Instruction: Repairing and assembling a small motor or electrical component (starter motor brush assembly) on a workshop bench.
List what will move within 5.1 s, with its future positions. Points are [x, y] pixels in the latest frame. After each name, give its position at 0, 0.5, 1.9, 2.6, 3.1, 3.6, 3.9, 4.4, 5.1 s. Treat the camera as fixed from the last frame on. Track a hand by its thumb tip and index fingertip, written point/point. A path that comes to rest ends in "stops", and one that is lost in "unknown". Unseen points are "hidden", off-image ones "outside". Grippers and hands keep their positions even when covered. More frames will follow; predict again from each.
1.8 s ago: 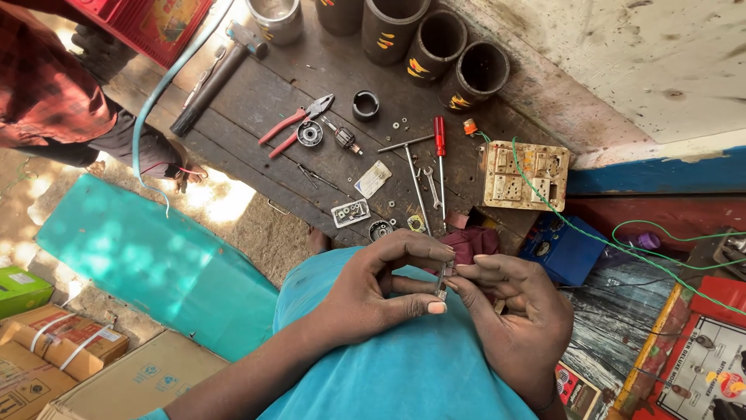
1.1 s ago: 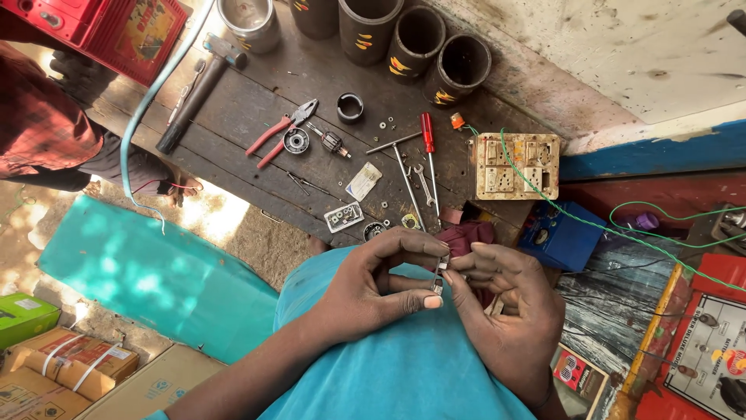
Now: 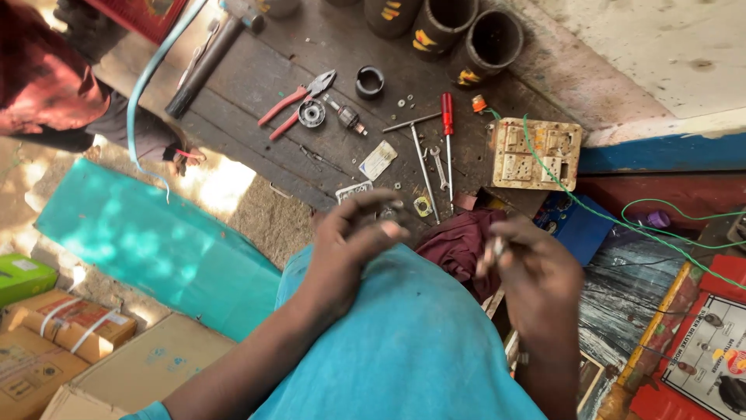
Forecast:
small metal brush holder plate: [392, 215] [341, 226] [346, 197] [414, 207] [395, 230] [402, 246] [411, 251] [413, 249] [300, 207]
small yellow square gasket: [423, 207] [422, 200] outside hidden hidden hidden hidden hidden hidden
left hand: [392, 232]/[395, 198] [330, 232]/[337, 205] [331, 202]/[344, 180] [406, 210]/[408, 187] [390, 245]/[389, 204] [398, 267]/[398, 218] [407, 269]/[411, 226] [405, 265]/[415, 225] [295, 221]/[275, 190]
right hand: [494, 252]/[499, 225] [430, 204]/[436, 201] outside [546, 277]/[543, 262] [437, 248]/[435, 229] [418, 256]/[422, 246] [422, 255]/[428, 249] [424, 252]/[431, 249] [395, 211]/[403, 209]

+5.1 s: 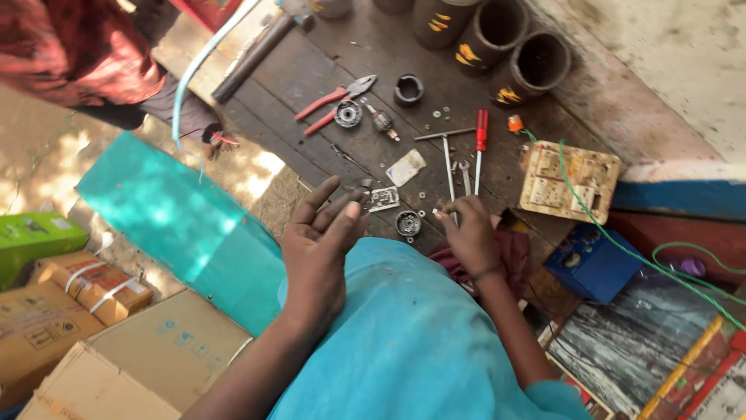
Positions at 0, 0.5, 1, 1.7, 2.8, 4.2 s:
small metal brush holder plate: [360, 198] [284, 207] [256, 195] [291, 181] [303, 204] [409, 251]
small rectangular tray of washers: [381, 199] [381, 199] [381, 199] [372, 198] [367, 194] [374, 201]
left hand: [356, 211]/[337, 178] [268, 214]/[274, 203] [241, 197]/[250, 186] [278, 184]/[287, 173] [294, 206]/[300, 193] [403, 274]/[409, 237]
right hand: [439, 214]/[448, 214] [399, 195]/[400, 190] [381, 211]/[384, 199] [380, 211]/[384, 194] [376, 200]/[380, 193] [431, 268]/[431, 252]

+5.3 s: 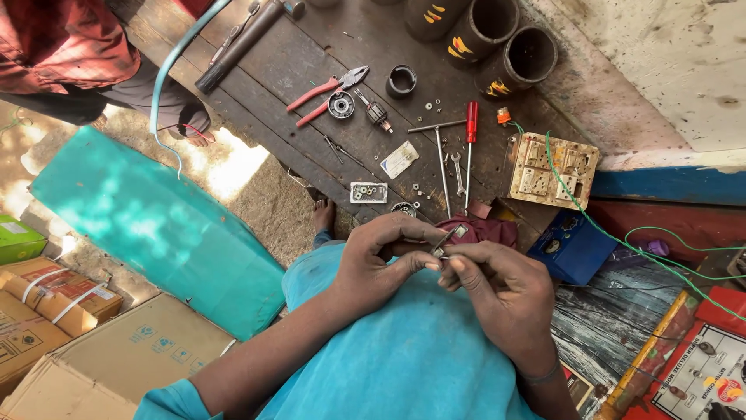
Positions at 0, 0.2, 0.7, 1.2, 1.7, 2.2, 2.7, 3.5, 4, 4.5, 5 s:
small metal brush holder plate: [448, 243] [453, 234] [367, 198] [349, 179] [366, 159] stops
round motor end cap with mounting ears: [403, 210] [403, 210] [403, 210] [403, 210] [404, 214] [415, 218] [458, 281] [468, 271] [453, 247] [452, 225] [462, 194]
left hand: [432, 263]/[439, 235] [437, 257]/[444, 227] [361, 198]/[361, 192] [347, 184]/[342, 179] [362, 161]/[356, 159] [378, 204]/[409, 193] [413, 256]/[455, 246] [421, 252]/[457, 244] [404, 235]/[433, 230] [411, 213]/[448, 204] [428, 181]/[459, 174]
right hand: [456, 260]/[448, 250] [461, 249]/[458, 237] [448, 219]/[447, 212] [421, 214]/[430, 200] [402, 230]/[420, 200] [420, 253]/[443, 180] [464, 312]/[496, 238] [470, 305]/[504, 226] [460, 276]/[483, 206] [457, 258]/[486, 194] [475, 234]/[496, 181]

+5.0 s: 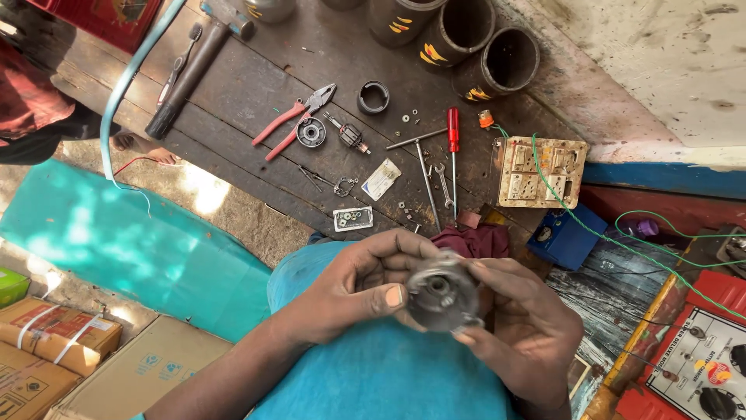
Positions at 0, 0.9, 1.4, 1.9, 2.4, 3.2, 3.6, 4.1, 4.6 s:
small metal brush holder plate: [344, 186] [344, 186] [344, 186] [344, 186] [344, 186] [342, 183] [367, 262] outside outside
round motor end cap with mounting ears: [442, 295] [370, 236] [335, 233] [308, 257] [280, 255] [268, 274] [326, 300] [430, 381] [433, 381]
left hand: [401, 295]/[437, 259] [361, 244]/[367, 212] [333, 224]/[339, 214] [302, 249]/[312, 240] [271, 245]/[282, 234] [229, 270]/[269, 247] [280, 300]/[326, 259] [398, 379]/[441, 322] [414, 372]/[453, 318]
right hand: [460, 329]/[480, 265] [492, 247]/[490, 229] [420, 234]/[429, 221] [431, 219]/[437, 215] [425, 218]/[435, 212] [356, 176]/[358, 171] [390, 243]/[389, 236] [507, 353]/[520, 359] [454, 373]/[459, 361]

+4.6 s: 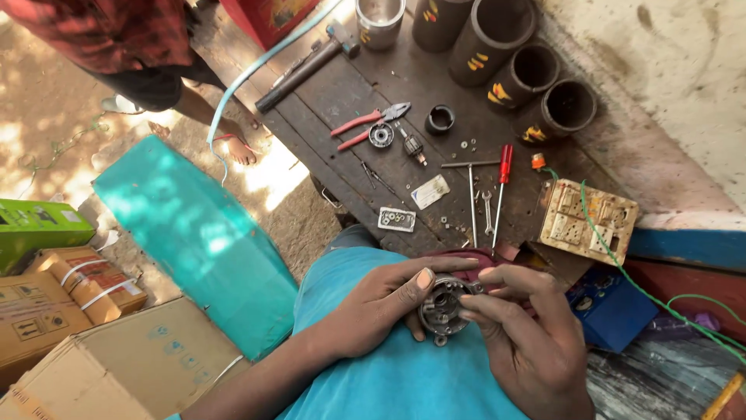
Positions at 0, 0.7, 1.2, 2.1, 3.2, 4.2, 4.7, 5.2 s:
small metal brush holder plate: [446, 306] [449, 300] [447, 300] [448, 299] [451, 304] [450, 305] [449, 297] [457, 291]
round motor end cap with mounting ears: [444, 306] [448, 301] [446, 301] [446, 300] [449, 306] [449, 306] [446, 298] [454, 293]
left hand: [431, 272]/[472, 261] [434, 305]/[463, 271] [436, 305]/[456, 276] [438, 299]/[459, 274] [434, 307]/[458, 275] [439, 305]/[467, 284] [444, 287]/[465, 276] [434, 263]/[464, 271]
right hand: [464, 310]/[471, 294] [462, 315]/[469, 300] [462, 318]/[465, 300] [459, 317]/[464, 303] [480, 316]/[486, 302] [528, 257]/[523, 259] [456, 276]/[461, 303] [464, 268]/[456, 297]

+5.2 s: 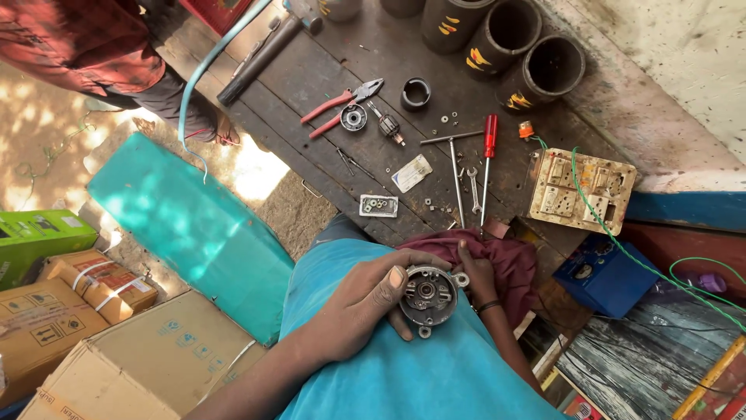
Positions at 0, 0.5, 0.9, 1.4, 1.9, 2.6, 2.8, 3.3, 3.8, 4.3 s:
small metal brush holder plate: [427, 295] [426, 292] [402, 295] [368, 287] [378, 283] [372, 285] [377, 299] [388, 330] [394, 339] [395, 345]
round motor end cap with mounting ears: [427, 295] [426, 293] [402, 295] [368, 287] [378, 284] [373, 286] [378, 300] [389, 331] [394, 340] [396, 345]
small metal screw: hidden hidden hidden hidden hidden [439, 209] [446, 222] [465, 297] [400, 342] [393, 337]
left hand: [399, 268]/[441, 266] [399, 266]/[442, 265] [378, 273]/[414, 268] [350, 285]/[380, 260] [351, 270]/[386, 251] [343, 267]/[389, 251] [350, 269]/[402, 260] [373, 299]/[419, 296] [384, 295]/[419, 301] [394, 296]/[430, 301]
right hand: [463, 244]/[456, 273] [466, 241]/[465, 273] [469, 250]/[462, 280] [473, 251]/[466, 278] [441, 214]/[445, 198] [441, 214]/[441, 206] [449, 220]/[452, 210] [481, 297]/[486, 280] [407, 351]/[402, 329] [394, 349]/[388, 327]

